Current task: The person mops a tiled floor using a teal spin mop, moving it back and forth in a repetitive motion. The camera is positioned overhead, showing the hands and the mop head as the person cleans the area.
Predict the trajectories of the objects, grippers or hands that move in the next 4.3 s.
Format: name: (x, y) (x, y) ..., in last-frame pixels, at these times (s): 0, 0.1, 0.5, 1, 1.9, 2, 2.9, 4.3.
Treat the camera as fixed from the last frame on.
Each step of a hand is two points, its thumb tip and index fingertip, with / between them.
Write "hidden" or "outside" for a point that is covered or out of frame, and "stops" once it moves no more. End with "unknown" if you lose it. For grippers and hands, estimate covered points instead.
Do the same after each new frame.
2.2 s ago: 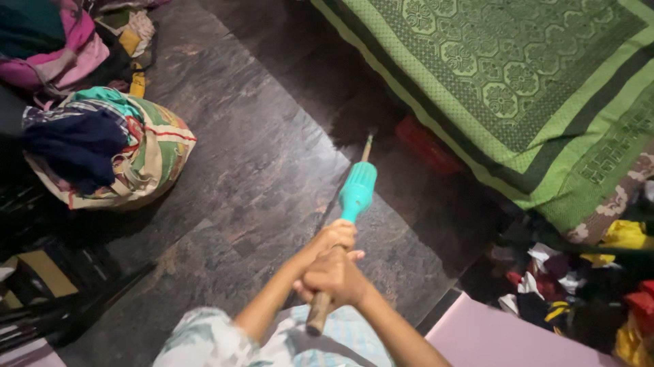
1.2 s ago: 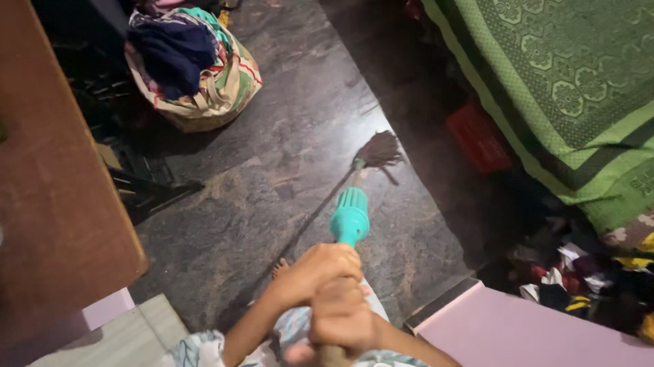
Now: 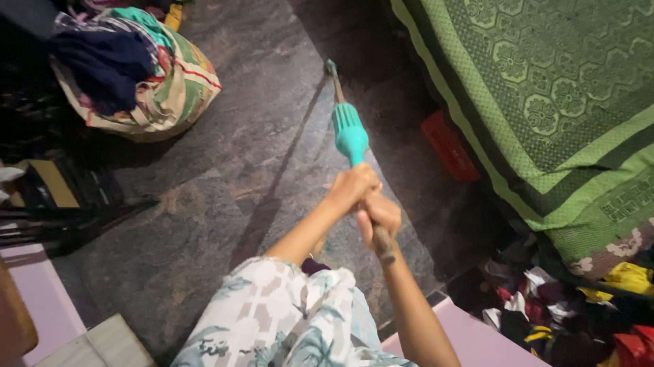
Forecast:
mop with teal wringer and wooden handle: (350, 135) (348, 154) (298, 285) (267, 317) (278, 154) (281, 174) outside outside
left hand: (376, 190)/(372, 190) (372, 211)/(376, 210) (353, 349)/(342, 350) outside (321, 200)/(322, 201) (328, 222)/(330, 222) outside outside
right hand: (361, 211)/(365, 216) (354, 243)/(362, 247) outside outside (297, 235)/(311, 238) (299, 267)/(314, 271) outside outside

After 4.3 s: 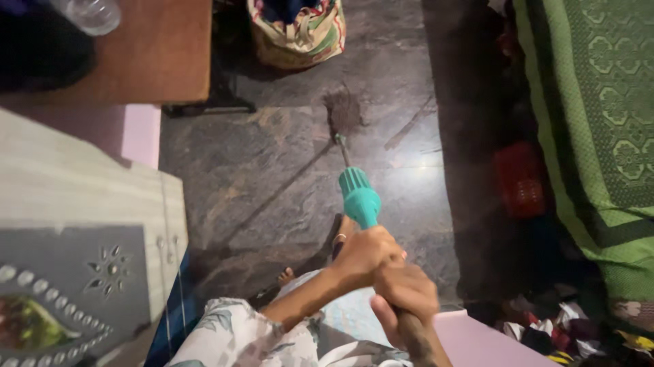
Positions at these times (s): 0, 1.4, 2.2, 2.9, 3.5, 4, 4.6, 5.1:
mop with teal wringer and wooden handle: (360, 199) (360, 117) (321, 253) (325, 174) (338, 148) (347, 231) (395, 215) (446, 135)
left hand: (401, 265)/(395, 263) (392, 174)/(391, 173) (397, 324)/(392, 318) (388, 225)/(384, 222) (401, 180)/(389, 189) (403, 304)/(379, 310) (399, 268)/(379, 268) (424, 184)/(417, 177)
right hand: (372, 297)/(385, 302) (408, 165)/(408, 178) outside (420, 234)/(417, 246) (413, 184)/(413, 201) outside (328, 292)/(352, 306) (389, 175)/(400, 181)

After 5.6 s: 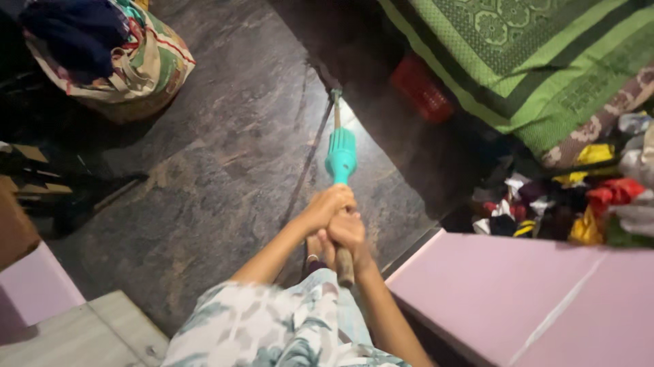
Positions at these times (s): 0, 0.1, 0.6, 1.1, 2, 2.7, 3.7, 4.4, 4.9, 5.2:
mop with teal wringer and wooden handle: (341, 156) (336, 183) (329, 326) (365, 237) (409, 203) outside (473, 216) (272, 291) (187, 297) (244, 252)
left hand: (351, 211)/(353, 206) (344, 243)/(344, 238) outside (366, 296)/(344, 294) (405, 285)/(390, 272) outside (444, 256)/(432, 245) (295, 335)/(278, 335) (278, 344)/(265, 345) (350, 292)/(334, 304)
right hand: (321, 227)/(334, 238) (312, 268)/(325, 282) outside (282, 345)/(315, 350) (366, 295)/(386, 309) outside (386, 244)/(406, 254) outside outside outside

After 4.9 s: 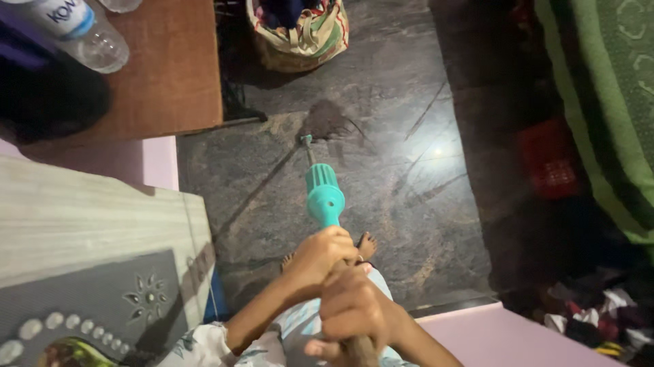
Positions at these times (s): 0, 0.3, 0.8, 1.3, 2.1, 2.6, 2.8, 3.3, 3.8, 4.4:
mop with teal wringer and wooden handle: (325, 195) (368, 186) (339, 140) (357, 225) (357, 159) (338, 117) (352, 137) (373, 250) (389, 188) (404, 81)
left hand: (367, 269)/(350, 268) (434, 259)/(414, 265) (383, 183)/(382, 182) (419, 272)/(419, 270) (411, 201)/(411, 202) (376, 165)/(366, 171) (403, 177)/(397, 181) (438, 316)/(418, 317) (442, 251)/(424, 256) (415, 133)/(403, 132)
right hand: (309, 348)/(349, 333) (439, 313)/(451, 306) (413, 180)/(407, 192) (461, 321)/(463, 332) (445, 211)/(443, 216) (369, 187)/(382, 191) (409, 196)/(407, 195) outside (427, 312)/(433, 303) (384, 143)/(401, 148)

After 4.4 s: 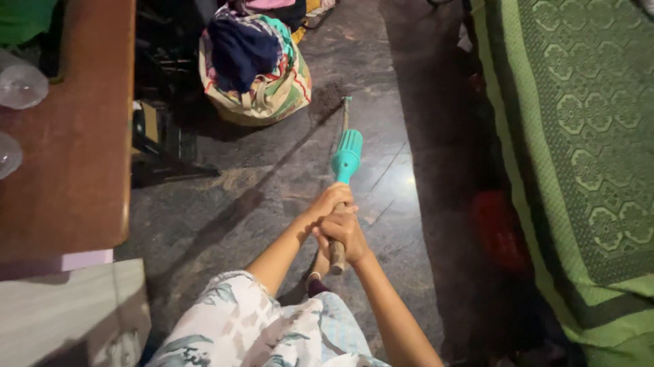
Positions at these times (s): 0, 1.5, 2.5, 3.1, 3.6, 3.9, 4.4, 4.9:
mop with teal wringer and wooden handle: (346, 158) (363, 133) (398, 75) (398, 192) (424, 92) (435, 87) (394, 171) (357, 205)
left hand: (359, 208)/(348, 205) (413, 207)/(410, 203) (406, 150)/(410, 142) (407, 305)/(425, 299) (410, 160)/(407, 154) (422, 156)/(420, 149) (379, 255)/(378, 247) (337, 275)/(338, 266)
right hand: (316, 228)/(333, 236) (452, 233)/(438, 229) (394, 137)/(402, 147) (426, 313)/(429, 316) (376, 154)/(388, 156) (406, 142)/(414, 146) (341, 252)/(357, 260) (268, 297)/(298, 295)

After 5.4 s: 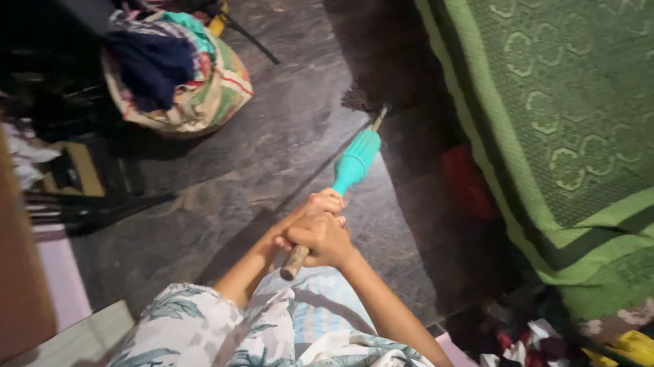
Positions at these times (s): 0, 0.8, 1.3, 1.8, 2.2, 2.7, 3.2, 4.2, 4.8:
mop with teal wringer and wooden handle: (356, 161) (368, 168) (254, 317) (295, 237) (377, 175) (356, 206) outside (369, 218) outside
left hand: (347, 221)/(336, 219) (361, 235)/(341, 227) outside (266, 280)/(244, 283) (356, 222)/(345, 214) (332, 263)/(326, 250) outside (350, 272)/(345, 258) outside
right hand: (277, 247)/(297, 245) (298, 259)/(307, 255) outside (173, 330)/(172, 319) (294, 247)/(302, 238) (281, 276)/(285, 265) outside (292, 287)/(301, 282) outside

